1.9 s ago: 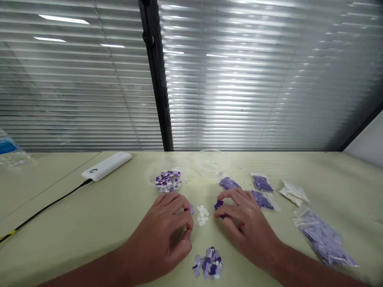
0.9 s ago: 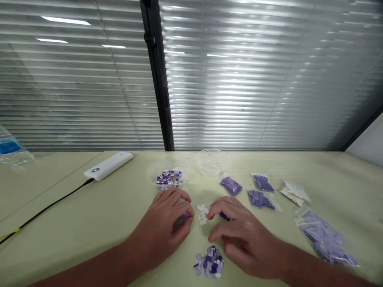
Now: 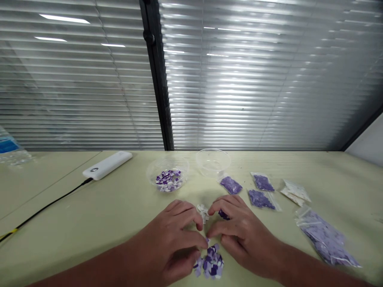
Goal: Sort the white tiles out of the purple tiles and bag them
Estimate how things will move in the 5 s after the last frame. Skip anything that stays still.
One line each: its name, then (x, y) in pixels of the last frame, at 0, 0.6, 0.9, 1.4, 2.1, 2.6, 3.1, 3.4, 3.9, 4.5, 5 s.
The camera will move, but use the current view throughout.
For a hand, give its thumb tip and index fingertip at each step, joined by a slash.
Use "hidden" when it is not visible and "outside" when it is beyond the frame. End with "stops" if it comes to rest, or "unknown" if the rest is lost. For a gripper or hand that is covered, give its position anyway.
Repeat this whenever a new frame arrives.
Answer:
left hand: (196, 249)/(207, 255) (192, 249)/(207, 252) (192, 250)/(212, 248) (195, 253)/(216, 242) (200, 260)/(220, 236) (197, 253)/(216, 241) (198, 259)/(213, 241) (204, 269)/(212, 243) (204, 273)/(211, 244) (198, 248)/(209, 231) (198, 271)/(211, 256)
right hand: (223, 231)/(210, 242) (223, 229)/(211, 238) (223, 228)/(213, 239) (224, 221)/(216, 234) (224, 219)/(215, 230) (223, 221)/(216, 236) (223, 223)/(215, 236) (223, 223)/(216, 236) (224, 220)/(219, 233) (228, 218)/(218, 227) (224, 222)/(219, 235)

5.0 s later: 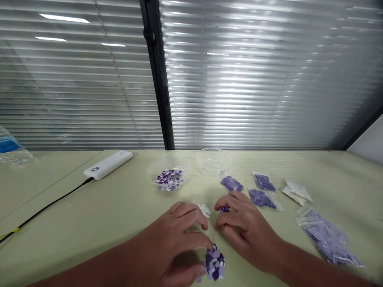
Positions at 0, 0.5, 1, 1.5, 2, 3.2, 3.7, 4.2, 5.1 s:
light purple tile: (214, 246) (194, 235) (194, 225) (193, 224) hidden hidden hidden hidden hidden
left hand: (200, 270)/(213, 255) (183, 231)/(189, 232) (181, 210)/(183, 222) (183, 221)/(192, 226) (191, 243)/(210, 242) (194, 240)/(209, 242) (193, 236)/(205, 241) (189, 234)/(203, 241) (193, 240)/(204, 250)
right hand: (226, 221)/(221, 235) (228, 242)/(199, 241) (232, 233)/(214, 240) (229, 239)/(220, 252) (228, 230)/(217, 239) (226, 227)/(213, 236) (228, 233)/(210, 241) (229, 233)/(209, 236) (228, 236)/(209, 244)

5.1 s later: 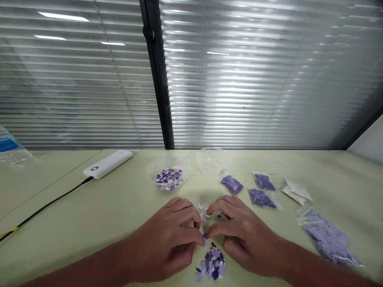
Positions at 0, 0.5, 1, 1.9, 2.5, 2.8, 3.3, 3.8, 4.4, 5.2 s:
dark purple tile: (205, 236) (207, 232) (208, 232) (209, 229) hidden hidden hidden hidden hidden hidden
left hand: (192, 239)/(203, 250) (193, 237)/(207, 244) (194, 236)/(205, 243) (187, 238)/(201, 245) (185, 226)/(202, 235) (181, 217)/(190, 221) (192, 250)/(209, 255) (194, 256)/(210, 257) (192, 253)/(210, 254) (192, 251)/(205, 255)
right hand: (228, 235)/(208, 243) (227, 231)/(210, 240) (228, 229)/(211, 236) (224, 223)/(213, 234) (233, 210)/(224, 220) (233, 217)/(217, 217) (231, 240)/(216, 253) (227, 229)/(215, 239) (226, 230)/(215, 244) (225, 230)/(215, 244)

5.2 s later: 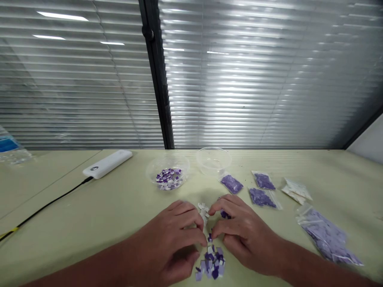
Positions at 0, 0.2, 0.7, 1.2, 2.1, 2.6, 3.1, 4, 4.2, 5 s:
left hand: (192, 250)/(205, 255) (192, 251)/(205, 253) (193, 250)/(209, 248) (193, 248)/(210, 245) (192, 249)/(211, 245) (191, 250)/(210, 247) (192, 249)/(211, 245) stops
right hand: (225, 230)/(215, 244) (225, 228)/(215, 240) (224, 231)/(214, 243) (225, 229)/(217, 242) (227, 228)/(217, 244) (225, 231)/(215, 244) (226, 230)/(215, 242) (226, 234)/(219, 248) (226, 234)/(219, 248) (226, 215)/(217, 226)

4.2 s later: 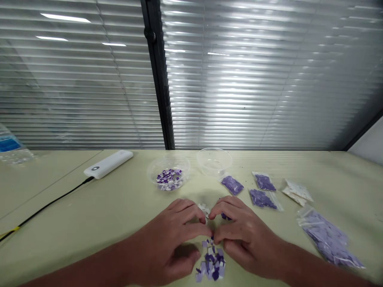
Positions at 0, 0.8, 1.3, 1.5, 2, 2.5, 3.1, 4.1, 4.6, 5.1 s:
light purple tile: (205, 243) (205, 243) (205, 243) (205, 243) (207, 243) (205, 244) (204, 244) (200, 233) hidden hidden
left hand: (192, 253)/(213, 246) (192, 254)/(212, 246) (193, 250)/(210, 245) (192, 250)/(212, 246) (193, 247)/(203, 254) (191, 247)/(201, 256) (193, 239)/(201, 246) (192, 233)/(203, 239) (189, 228)/(199, 228) (192, 236)/(209, 232)
right hand: (227, 236)/(220, 249) (227, 216)/(218, 227) (227, 229)/(215, 240) (226, 228)/(213, 237) (227, 231)/(215, 244) (225, 232)/(215, 247) (230, 242)/(209, 250) (229, 242)/(208, 250) (230, 230)/(213, 235) (228, 231)/(213, 244)

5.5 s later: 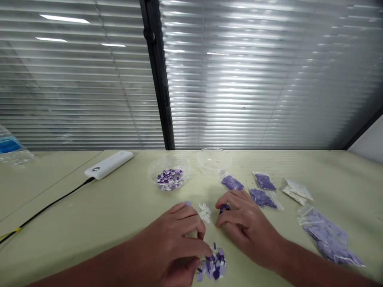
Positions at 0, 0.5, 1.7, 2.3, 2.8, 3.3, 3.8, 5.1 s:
left hand: (194, 256)/(212, 259) (195, 254)/(209, 258) (192, 244)/(207, 249) (193, 244)/(206, 254) (192, 247)/(207, 252) (192, 248)/(209, 251) (190, 247)/(207, 250) (192, 244)/(206, 254)
right hand: (227, 217)/(219, 231) (228, 214)/(220, 227) (232, 211)/(227, 224) (232, 237)/(220, 249) (228, 246)/(214, 257) (228, 245)/(213, 258) (232, 235)/(213, 245) (226, 235)/(212, 248)

